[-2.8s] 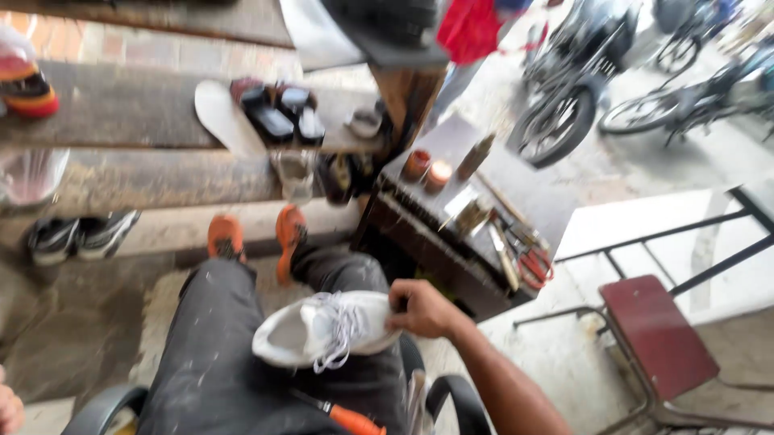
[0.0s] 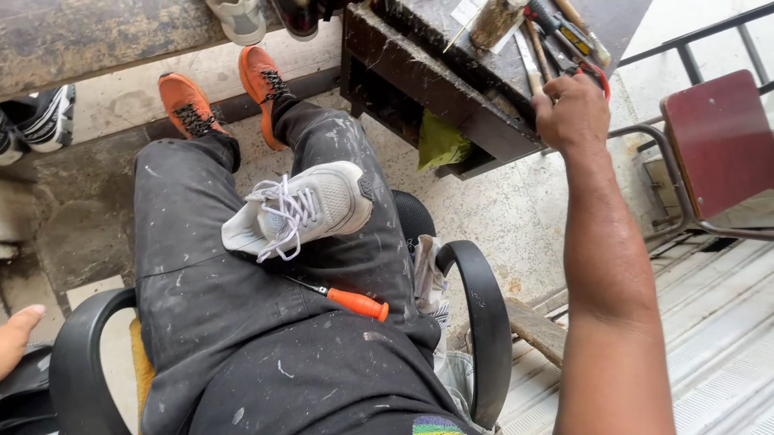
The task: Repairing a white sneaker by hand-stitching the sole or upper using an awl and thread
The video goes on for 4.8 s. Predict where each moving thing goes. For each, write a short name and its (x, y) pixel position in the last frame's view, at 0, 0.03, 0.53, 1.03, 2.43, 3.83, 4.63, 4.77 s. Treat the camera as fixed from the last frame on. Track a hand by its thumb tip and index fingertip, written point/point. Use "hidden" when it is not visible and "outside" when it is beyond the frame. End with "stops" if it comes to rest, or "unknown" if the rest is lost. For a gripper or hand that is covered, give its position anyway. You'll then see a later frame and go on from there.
white sneaker: (298, 214) (298, 214) (298, 214) (298, 214) (298, 214) (251, 259) (235, 266) (235, 266)
red-handled scissors: (578, 70) (575, 68) (569, 82) hidden (417, 202) (312, 191) (438, 122) (539, 100)
left hand: (45, 302)/(46, 321) (49, 301)/(53, 316) (75, 293)/(27, 278) (243, 210)/(235, 177) (384, 150)/(377, 154) (231, 258)/(223, 258) (159, 312)/(162, 333) (173, 285)/(172, 300)
right hand: (535, 95)/(543, 92) (545, 91)/(551, 91) (577, 103)/(581, 92) unknown

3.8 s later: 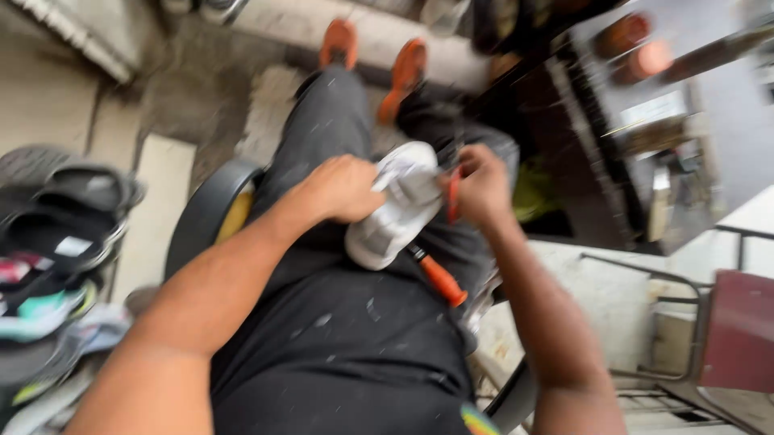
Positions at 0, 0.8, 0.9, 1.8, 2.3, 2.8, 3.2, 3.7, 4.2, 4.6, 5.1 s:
white sneaker: (394, 203) (419, 203) (419, 203) (404, 195) (399, 194) (396, 189) (402, 190) stops
red-handled scissors: (455, 179) (601, 187) (676, 215) (696, 175) stops
knife with pale wooden handle: (660, 199) (660, 199) (660, 199) (664, 172) (670, 197) (656, 282) (457, 209) (441, 208) hidden hidden hidden
left hand: (381, 194)/(363, 189) (373, 204)/(359, 221) (386, 190)/(378, 201) (392, 257)/(368, 224) (384, 253)/(381, 188) (390, 245)/(379, 201) (398, 251)/(383, 210) (398, 251)/(376, 210) (398, 252)/(374, 210) (400, 243)/(373, 207) (396, 230)/(384, 201)
right hand: (442, 180)/(454, 159) (584, 194)/(611, 180) (671, 217)/(704, 211) (653, 182)/(665, 187) (681, 217)/(682, 213) (705, 338)/(684, 322) (477, 223)/(470, 215) (450, 221)/(454, 224) (433, 203)/(435, 195) (435, 182)/(435, 183) (435, 174)/(436, 176)

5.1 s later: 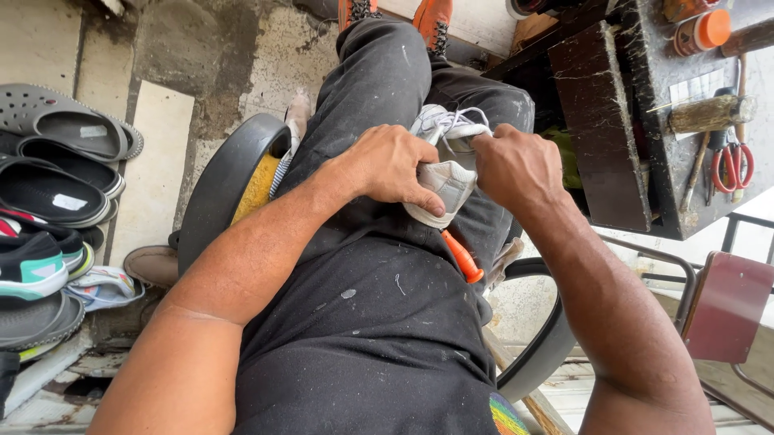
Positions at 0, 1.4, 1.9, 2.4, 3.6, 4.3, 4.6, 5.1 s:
white sneaker: (445, 163) (429, 178) (432, 170) (432, 170) (355, 94) (341, 89) (371, 113) (383, 110)
white insole: outside outside hidden hidden outside (474, 22) (459, 69) (445, 100)
left hand: (445, 210)/(429, 177) (408, 238)/(411, 195) (172, 80)/(172, 76) (55, 170)/(13, 143) (369, 12)/(342, 15) (359, 29)/(337, 34) (384, 74)/(363, 81) (397, 98)/(381, 104)
right hand: (483, 150)/(482, 152) (476, 236)/(476, 230) (698, 224)/(715, 205) (543, 204)/(546, 169) outside (546, 110)/(498, 65) (497, 147)/(451, 103) (479, 159)/(453, 121)

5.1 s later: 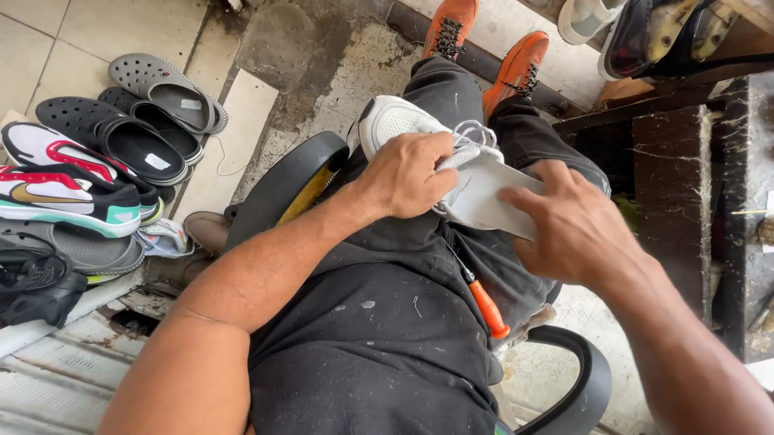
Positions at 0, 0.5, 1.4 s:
white sneaker: (441, 163) (448, 168) (462, 68)
white insole: (493, 197) (489, 200) (509, 93)
left hand: (452, 173)/(436, 174) (454, 164)/(439, 164) (498, 141)/(452, 31)
right hand: (519, 244)/(502, 202) (514, 220)/(506, 199) (488, 120)/(491, 100)

